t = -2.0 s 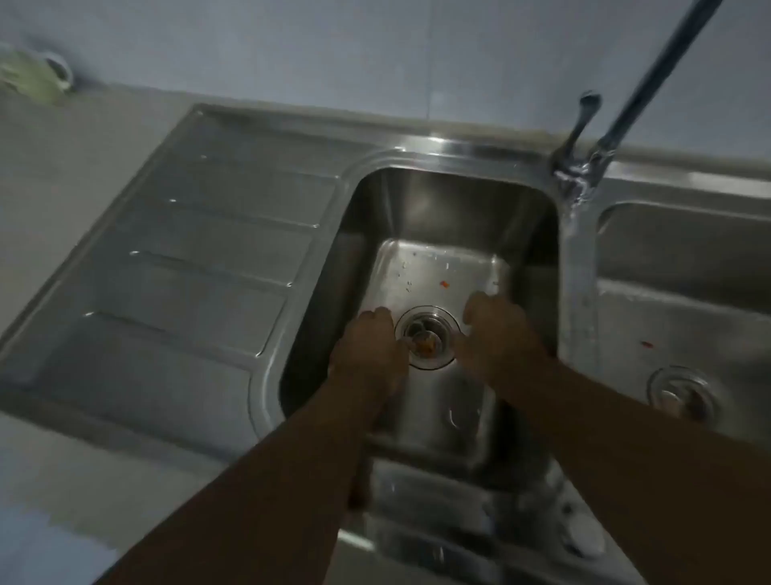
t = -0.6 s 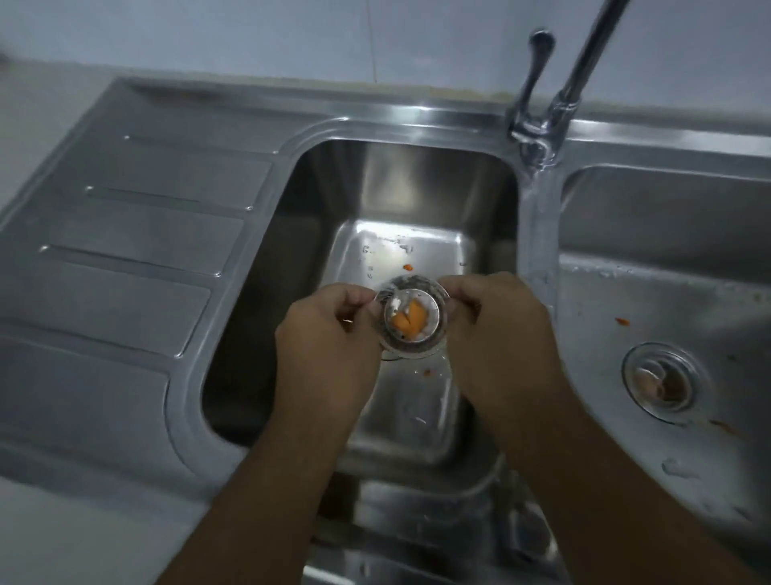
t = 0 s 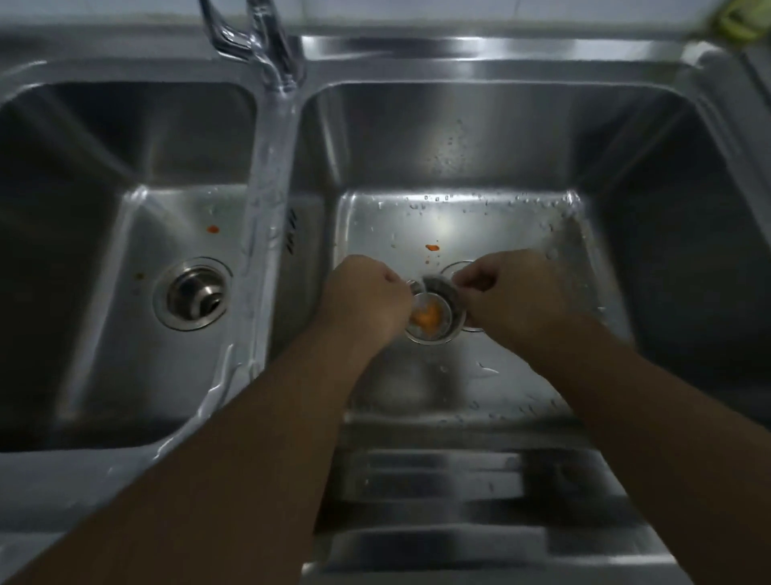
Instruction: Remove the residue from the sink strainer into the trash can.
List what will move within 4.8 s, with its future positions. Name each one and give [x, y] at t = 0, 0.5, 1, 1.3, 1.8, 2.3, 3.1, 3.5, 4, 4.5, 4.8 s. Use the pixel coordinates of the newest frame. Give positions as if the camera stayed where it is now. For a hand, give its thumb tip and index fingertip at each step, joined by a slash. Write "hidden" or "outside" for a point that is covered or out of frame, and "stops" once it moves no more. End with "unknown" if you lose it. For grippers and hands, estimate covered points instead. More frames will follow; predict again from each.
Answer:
perforated metal sink strainer: [431, 310] [423, 338] [438, 339] stops
perforated metal sink strainer: [468, 293] [468, 293] [468, 299] [475, 296] [510, 293] [542, 364] hidden hidden hidden [544, 364] [539, 366]
left hand: [401, 294]/[408, 305] [399, 319]/[396, 315] [453, 278]/[438, 278] [480, 276]/[455, 276] [483, 284]/[487, 281] [520, 344]/[523, 347] outside outside outside [556, 354]/[517, 328] [525, 340]/[527, 342]
right hand: [457, 291]/[449, 283] [445, 320]/[439, 320] [478, 293]/[499, 277] [479, 284]/[499, 278] [531, 279]/[533, 274] [583, 345]/[572, 342] outside outside outside [627, 281]/[615, 291] [601, 296]/[592, 313]

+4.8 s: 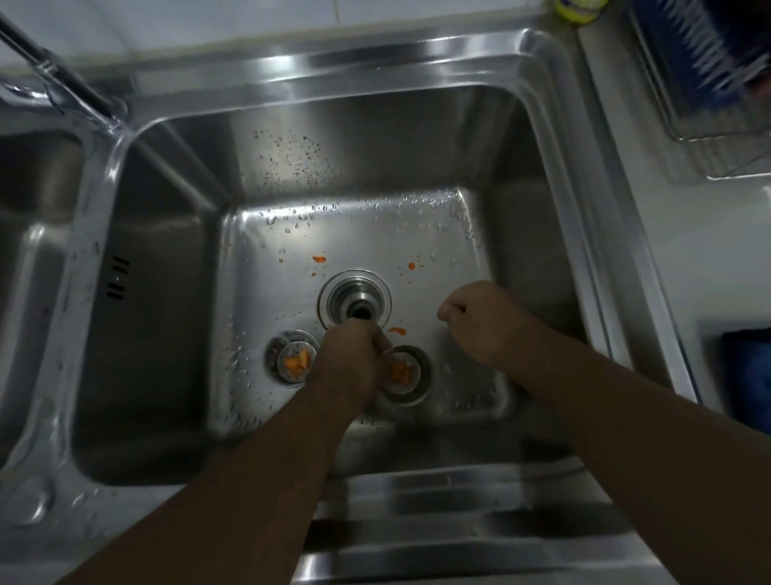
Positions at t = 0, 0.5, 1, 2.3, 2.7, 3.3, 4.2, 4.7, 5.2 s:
perforated metal sink strainer: [404, 374] [491, 434] hidden outside outside outside outside hidden hidden
left hand: [384, 352]/[387, 353] [472, 312]/[506, 293] unknown
right hand: [446, 307]/[447, 321] [503, 343]/[530, 392] unknown

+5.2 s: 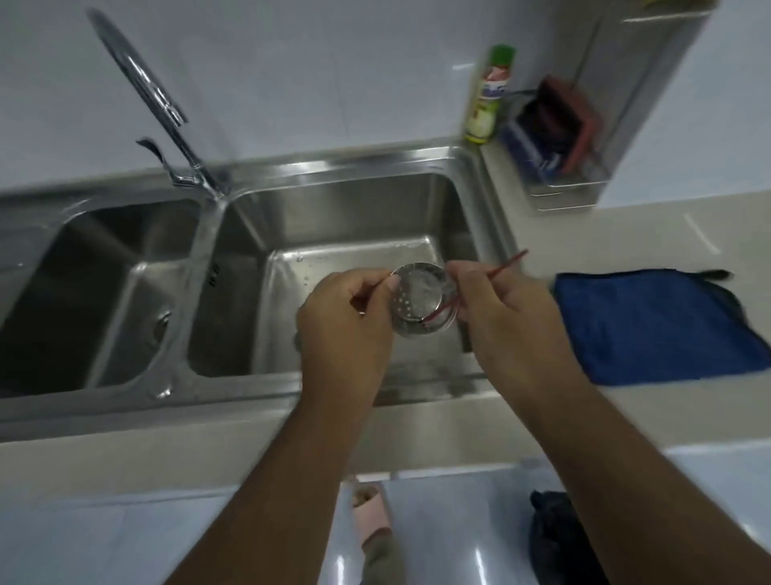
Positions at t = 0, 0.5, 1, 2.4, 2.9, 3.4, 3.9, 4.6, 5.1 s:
perforated metal sink strainer: hidden [310, 336] [319, 336] [533, 338] outside outside outside outside outside
perforated metal sink strainer: [423, 298] [368, 302] [334, 281] stops
thin red stick: [472, 287] [411, 314] [375, 274] hidden hidden hidden outside outside outside
left hand: [389, 277]/[396, 273] [373, 325]/[377, 321] [312, 322]/[315, 305] [531, 290]/[544, 302] outside outside outside outside outside
right hand: [463, 263]/[438, 290] [405, 300]/[405, 318] [361, 273]/[359, 298] [573, 359]/[567, 372] outside outside outside outside outside

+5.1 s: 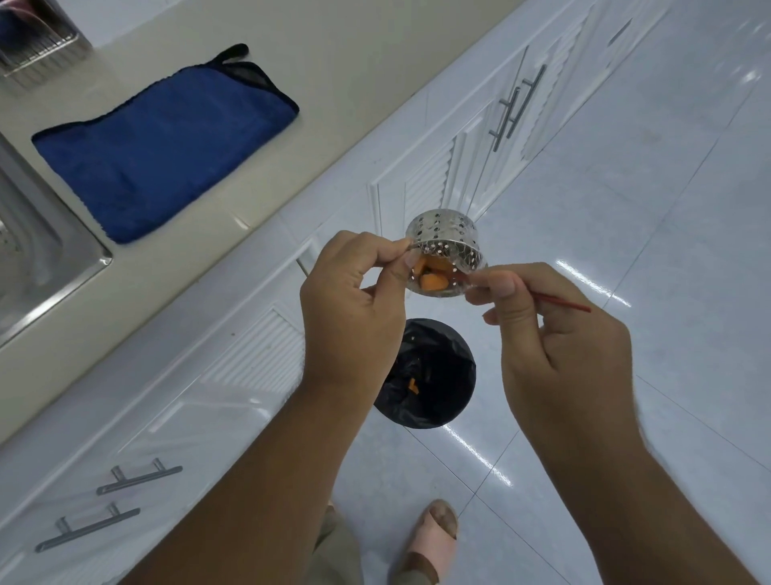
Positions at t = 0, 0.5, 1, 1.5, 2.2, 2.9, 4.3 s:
perforated metal sink strainer: [442, 252] [441, 254] [443, 258] [388, 242] outside outside outside
thin red stick: [530, 294] [517, 294] [531, 304] [484, 260] outside outside hidden
left hand: [399, 253]/[397, 254] [400, 256]/[398, 259] [402, 260]/[400, 264] [338, 239]/[340, 241] outside outside [48, 159]/outside
right hand: [516, 270]/[479, 270] [501, 270]/[474, 263] [538, 281]/[490, 286] [459, 233]/[445, 216] outside outside outside

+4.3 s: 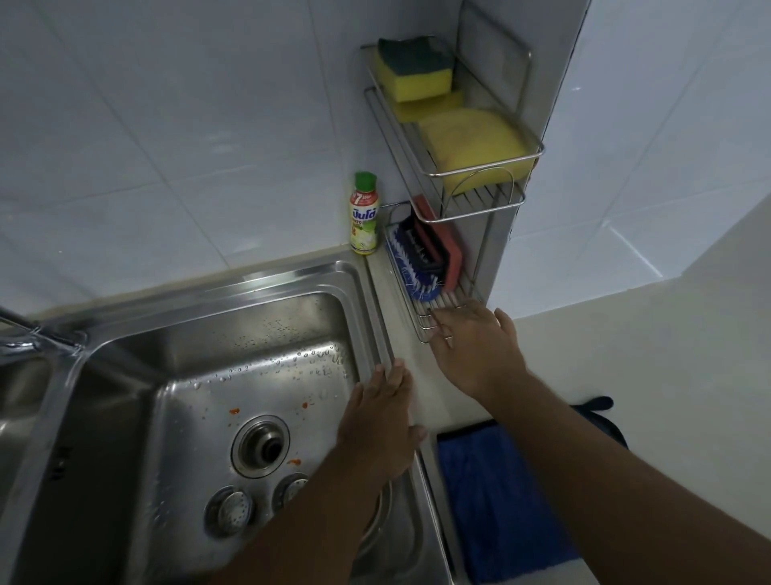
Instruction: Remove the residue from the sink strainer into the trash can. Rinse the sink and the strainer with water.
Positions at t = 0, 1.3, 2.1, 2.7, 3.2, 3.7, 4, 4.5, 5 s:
curved chrome faucet spout: [27, 326] outside [51, 241] [57, 336] stops
chrome faucet lever: [14, 345] outside [14, 331] stops
left hand: [423, 422]/[406, 359] outside [115, 421]/[147, 419] [169, 403]/[213, 404] [182, 416]/[233, 440] [204, 416]/[240, 440] [183, 410]/[227, 414] [221, 412]/[218, 398] [241, 433]/[236, 403]
right hand: [436, 330]/[433, 315] outside outside [296, 417]/[298, 409] [246, 437]/[243, 405] [251, 453]/[240, 427] [291, 397]/[306, 363] [301, 398]/[313, 365] [273, 422]/[272, 391]

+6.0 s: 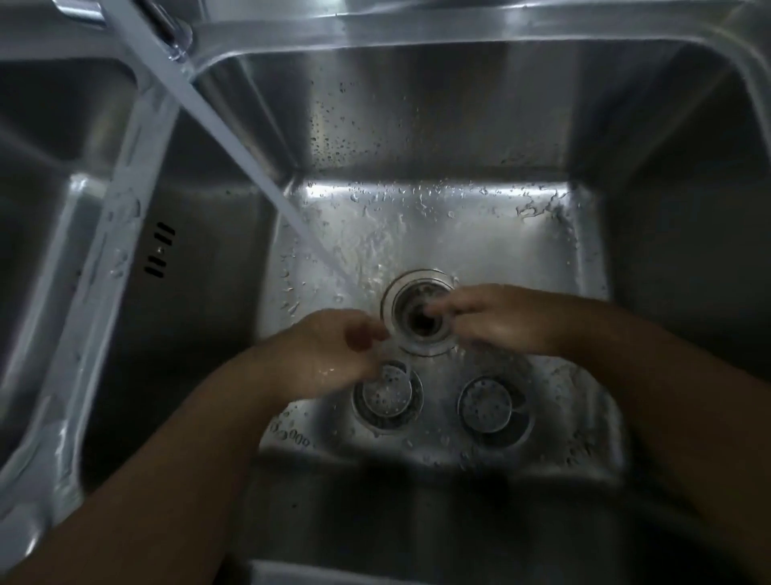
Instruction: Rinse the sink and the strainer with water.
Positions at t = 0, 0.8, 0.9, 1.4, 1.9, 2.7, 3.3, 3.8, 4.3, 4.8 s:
perforated metal sink strainer: [388, 394] [390, 307] [390, 308] [323, 373] [367, 327] [365, 407] stops
perforated metal sink strainer: [492, 409] [470, 312] [465, 307] [397, 316] [463, 351] [458, 433] stops
curved chrome faucet spout: [161, 24] [161, 24] [161, 24] [161, 24] [161, 24] [161, 24] [161, 24] outside outside outside
left hand: [390, 367]/[393, 339] [361, 315]/[361, 303] [359, 313]/[358, 301] [309, 357]/[306, 352] [341, 326]/[340, 320] [358, 249]/[415, 272] [327, 281]/[344, 308] [133, 409]/[73, 298] outside outside
right hand: [439, 327]/[416, 303] [474, 312]/[475, 300] [470, 306]/[471, 295] [410, 318]/[394, 300] [469, 335]/[453, 323] [477, 250]/[499, 213] [371, 181]/[377, 237] unknown

